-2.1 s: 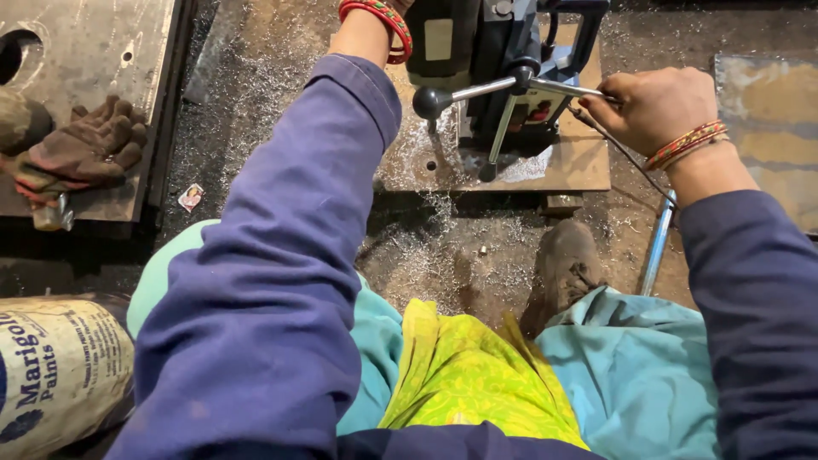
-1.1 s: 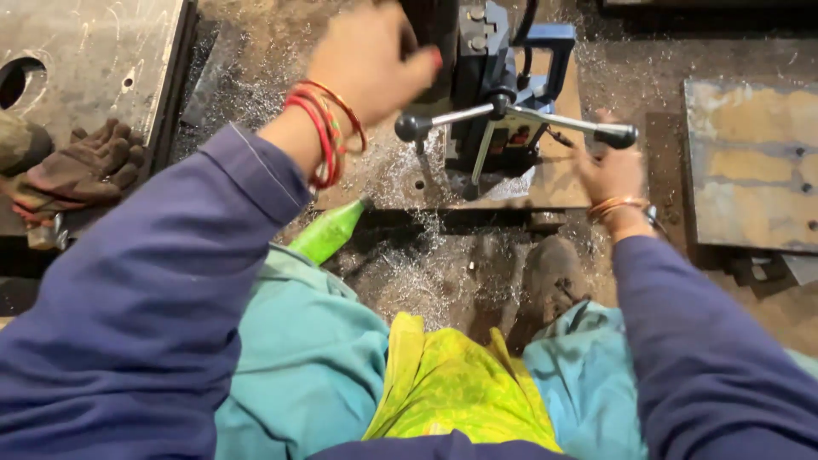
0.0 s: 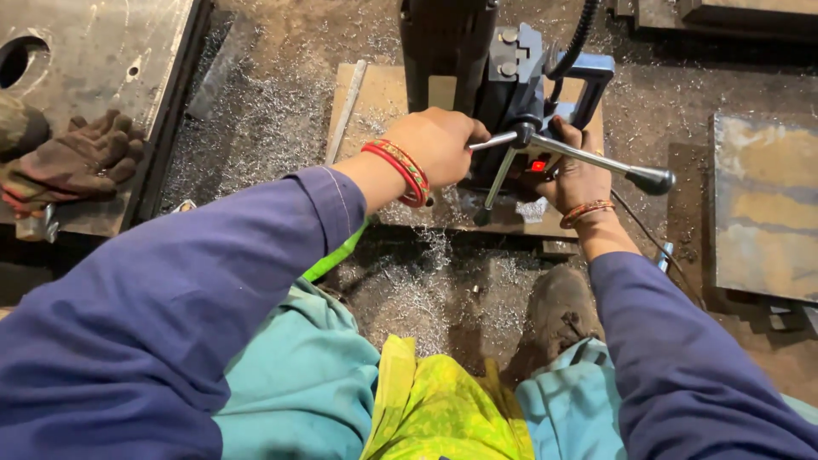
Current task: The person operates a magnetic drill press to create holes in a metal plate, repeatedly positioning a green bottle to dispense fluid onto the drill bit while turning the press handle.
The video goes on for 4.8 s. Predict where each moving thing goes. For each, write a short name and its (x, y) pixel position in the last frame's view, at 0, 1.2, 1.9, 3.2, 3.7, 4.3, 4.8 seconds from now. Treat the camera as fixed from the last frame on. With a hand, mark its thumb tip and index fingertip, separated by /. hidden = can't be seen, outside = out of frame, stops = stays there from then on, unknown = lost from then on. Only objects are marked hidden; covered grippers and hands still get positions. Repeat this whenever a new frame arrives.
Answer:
three-spoke drill press feed handle: (524, 133) (506, 147) (512, 126) (526, 120) (515, 124) stops
left hand: (465, 152)/(487, 138) (450, 166)/(475, 156) (452, 153)/(429, 162) (611, 87)/(581, 61) (524, 63)/(503, 53) (446, 159)/(426, 162) (456, 150)/(437, 163)
right hand: (532, 181)/(559, 119) (659, 126)/(625, 142) (570, 139)/(603, 137) (519, 178)/(516, 204) (560, 195)/(583, 200) (590, 90)/(599, 113) (587, 102)/(602, 108)

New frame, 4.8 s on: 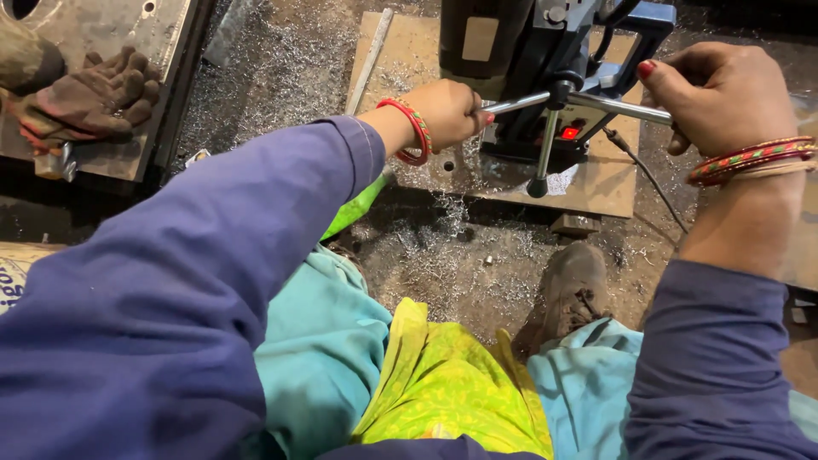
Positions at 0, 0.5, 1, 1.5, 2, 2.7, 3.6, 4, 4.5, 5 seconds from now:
right hand: (644, 69)/(657, 79) (641, 72)/(656, 78) (638, 79)/(656, 78) (638, 76)/(656, 78) (635, 80)/(657, 76) stops

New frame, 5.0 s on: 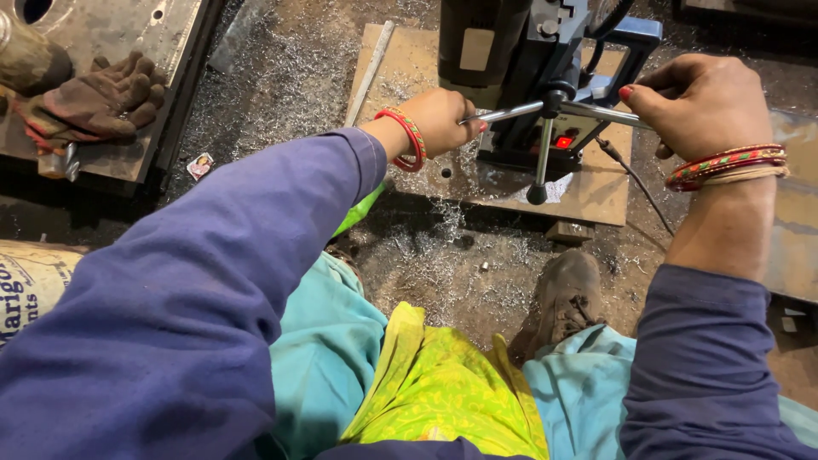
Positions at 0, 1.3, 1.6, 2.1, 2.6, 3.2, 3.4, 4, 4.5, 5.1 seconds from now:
right hand: (629, 92)/(646, 87) (627, 82)/(644, 85) (632, 75)/(645, 82) (616, 94)/(641, 94) (604, 109)/(636, 114) (616, 100)/(640, 96) stops

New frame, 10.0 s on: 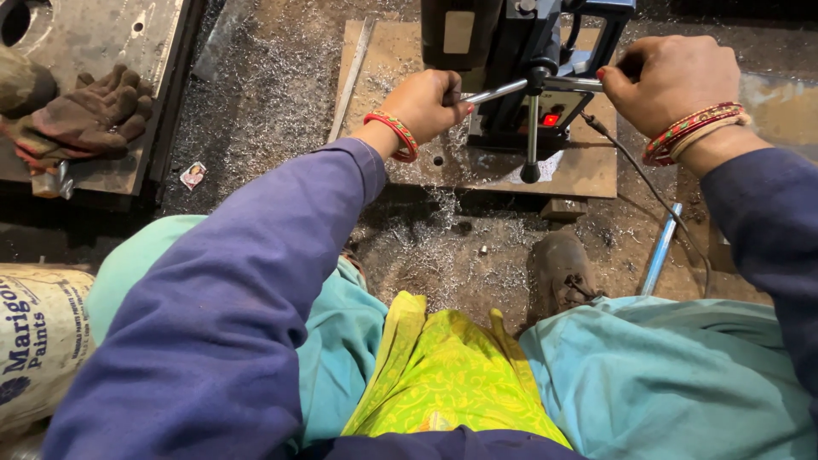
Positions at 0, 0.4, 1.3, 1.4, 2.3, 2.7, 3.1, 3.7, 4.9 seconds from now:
right hand: (604, 74)/(631, 69) (602, 78)/(627, 73) (612, 77)/(609, 80) (615, 80)/(605, 77) (497, 201)/(522, 168) (511, 407)/(539, 385) (523, 410)/(551, 391) (583, 340)/(587, 323) (622, 81)/(623, 108)

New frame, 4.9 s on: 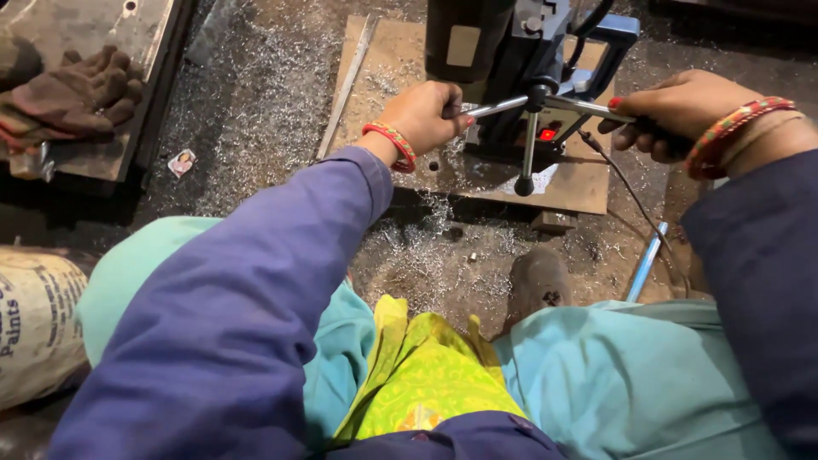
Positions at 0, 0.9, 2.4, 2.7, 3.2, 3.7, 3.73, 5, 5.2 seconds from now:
left hand: (471, 122)/(446, 124) (469, 118)/(440, 122) (468, 117)/(438, 119) (468, 115)/(441, 122) (468, 116)/(441, 121) (374, 67)/(397, 105) (362, 76)/(379, 110) (354, 204)/(342, 171) (362, 202)/(348, 168)
right hand: (614, 102)/(614, 129) (608, 106)/(612, 129) (610, 106)/(622, 130) (612, 105)/(619, 127) (609, 104)/(620, 128) (612, 100)/(625, 124) (613, 101)/(625, 125) (620, 107)/(640, 132) (618, 107)/(636, 133)

